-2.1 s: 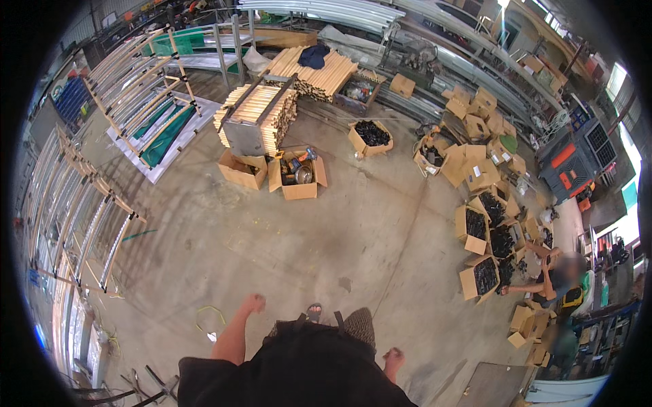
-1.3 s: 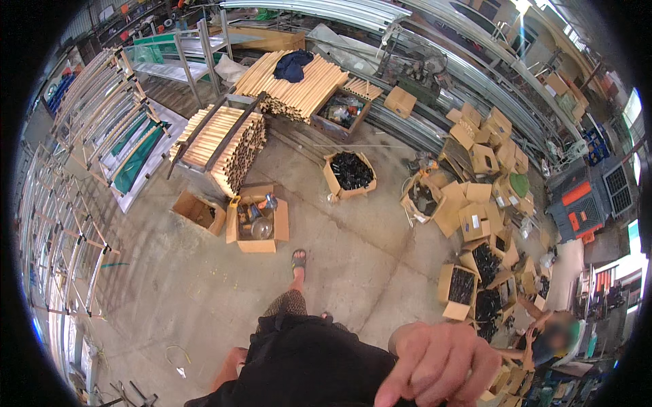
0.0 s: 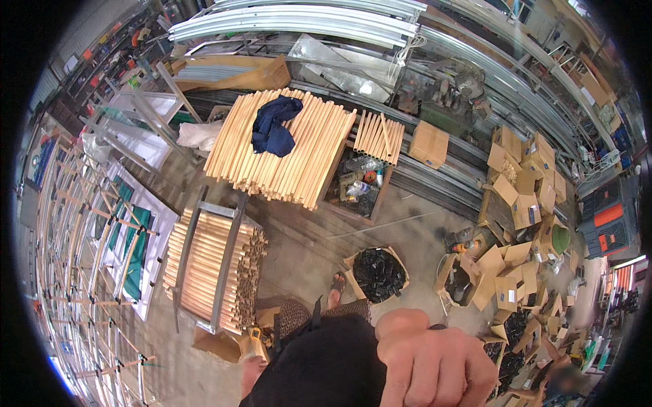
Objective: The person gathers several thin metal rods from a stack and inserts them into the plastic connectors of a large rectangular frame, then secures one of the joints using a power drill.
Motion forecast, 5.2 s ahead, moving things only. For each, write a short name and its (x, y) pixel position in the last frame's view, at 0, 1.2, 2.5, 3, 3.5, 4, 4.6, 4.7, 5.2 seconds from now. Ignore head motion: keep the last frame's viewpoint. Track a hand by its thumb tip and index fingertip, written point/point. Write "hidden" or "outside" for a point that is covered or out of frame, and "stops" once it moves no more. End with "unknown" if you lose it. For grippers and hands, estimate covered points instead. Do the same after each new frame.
left hand: (261, 357)/(263, 355) (235, 194)/(237, 198) (275, 209)/(274, 207) (305, 198)/(297, 189) (310, 197)/(295, 190) stops

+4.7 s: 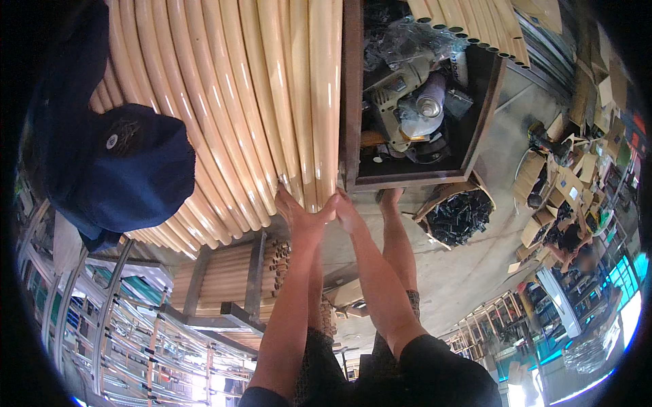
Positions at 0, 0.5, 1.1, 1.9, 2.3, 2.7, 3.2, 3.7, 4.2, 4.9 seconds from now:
bundle of beige tubes: (306, 86) (303, 88) (305, 91) (344, 104) (477, 213) (418, 401) (392, 399) (392, 319) (412, 296) (452, 362)
left hand: (334, 200)/(279, 184) (333, 203)/(280, 186) (336, 207)/(282, 194) (372, 202)/(314, 171) (429, 307)/(407, 258) (387, 385)/(403, 355) (381, 388)/(402, 367) (354, 337)/(392, 303) (393, 294)/(416, 262) (465, 401)/(448, 377)
right hand: (334, 190)/(322, 185) (340, 162)/(315, 164) (341, 166)/(317, 170) (378, 229)/(362, 187) (426, 354)/(439, 278) outside/(406, 373) outside/(380, 379) (395, 287)/(369, 270) (391, 315)/(418, 271) outside/(455, 393)

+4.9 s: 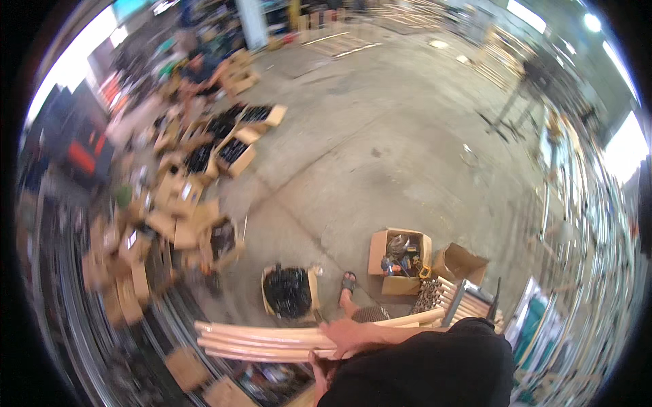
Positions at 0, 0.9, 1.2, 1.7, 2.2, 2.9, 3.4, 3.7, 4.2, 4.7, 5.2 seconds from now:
bundle of beige tubes: (318, 342) (384, 155) (407, 110) (433, 83) (448, 69) (468, 59) (473, 55) (478, 55) (492, 58) (504, 63) (518, 74)
left hand: (311, 352)/(326, 337) (374, 147)/(380, 164) (402, 108)/(405, 126) (433, 79)/(433, 94) (448, 65)/(449, 78) (465, 58)/(465, 67) (473, 56)/(473, 62) (479, 55)/(479, 60) (493, 57)/(492, 61) (505, 62)/(504, 66) (518, 74)/(517, 77)
right hand: (338, 358)/(326, 331) (389, 169)/(398, 162) (411, 118)/(421, 122) (438, 87)/(443, 91) (453, 72)/(457, 77) (473, 59)/(475, 64) (478, 56)/(480, 61) (482, 56)/(484, 62) (495, 56)/(496, 63) (504, 61)/(505, 66) (518, 71)/(518, 77)

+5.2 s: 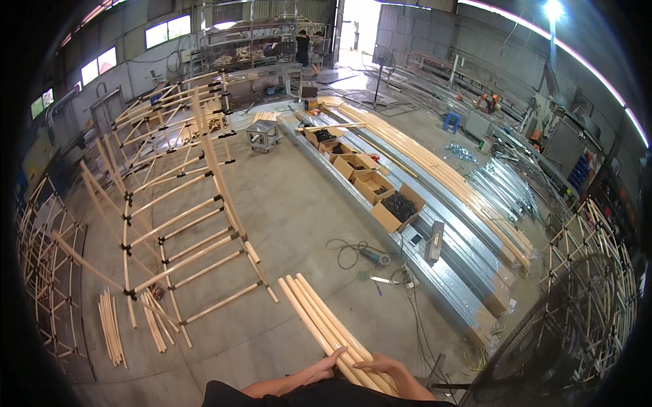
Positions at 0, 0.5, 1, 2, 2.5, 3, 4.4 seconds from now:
bundle of beige tubes: (338, 344) (327, 254) (310, 190) (279, 126) (278, 114) (275, 104) (288, 112)
left hand: (346, 348)/(350, 353) (335, 254)/(341, 265) (313, 185)/(318, 192) (279, 127)/(285, 134) (277, 114)/(282, 121) (274, 104)/(278, 110) (288, 111)/(288, 114)
right hand: (356, 366)/(364, 364) (343, 265)/(353, 271) (320, 189)/(330, 199) (283, 116)/(289, 125) (284, 111)/(287, 117) (279, 101)/(283, 107) (287, 109)/(289, 112)

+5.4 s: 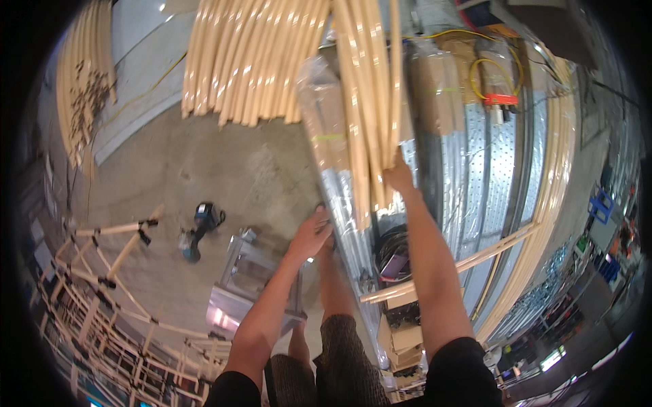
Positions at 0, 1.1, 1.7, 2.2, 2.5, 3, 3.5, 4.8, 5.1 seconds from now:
bundle of beige tubes: (371, 112) (318, 127) stops
small metal stool: (253, 293) (257, 300) (263, 282) (280, 286) (278, 295) (253, 296) (248, 285) (282, 277) (282, 277)
left hand: (332, 226)/(329, 212) (280, 309)/(272, 299) (275, 276)/(279, 271) (292, 297)/(288, 292) (293, 310)/(288, 300) (282, 289)/(284, 286) (292, 272)/(294, 265) (184, 303)/(179, 298) (204, 319)/(204, 324)
right hand: (390, 169)/(406, 146) (224, 306)/(222, 294) (220, 276)/(210, 258) (247, 283)/(239, 265) (245, 284)/(238, 268) (232, 304)/(233, 287) (252, 305)/(245, 284) (221, 218)/(226, 200) (368, 183)/(379, 180)

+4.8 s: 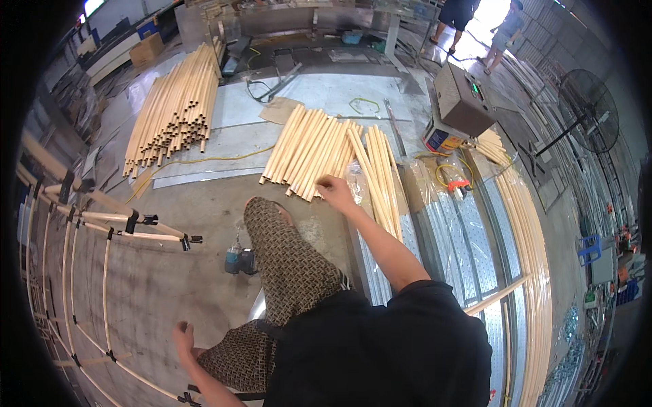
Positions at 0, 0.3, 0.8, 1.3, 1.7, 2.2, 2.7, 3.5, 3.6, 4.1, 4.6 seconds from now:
bundle of beige tubes: (381, 181) (381, 181) (379, 184) (381, 190) (381, 188) (381, 188) (373, 191) (362, 236) (357, 244) (255, 281) (192, 309)
left hand: (191, 328)/(185, 324) (203, 363)/(199, 369) (197, 376)/(195, 382) (194, 375)/(191, 379) (200, 380)/(197, 383) (201, 385)/(195, 387) (204, 368)/(199, 373) (249, 297)/(239, 281) (279, 289)/(261, 262) (267, 309)/(252, 297) (196, 340)/(174, 333)
right hand: (316, 193)/(319, 189) (383, 243)/(390, 243) (382, 247)/(395, 238) (384, 259)/(397, 253) (384, 261)/(396, 256) (385, 259)/(396, 254) (393, 240)/(391, 242) (384, 250)/(365, 249) (382, 261)/(364, 263) (286, 348)/(276, 346) (168, 357)/(189, 366)

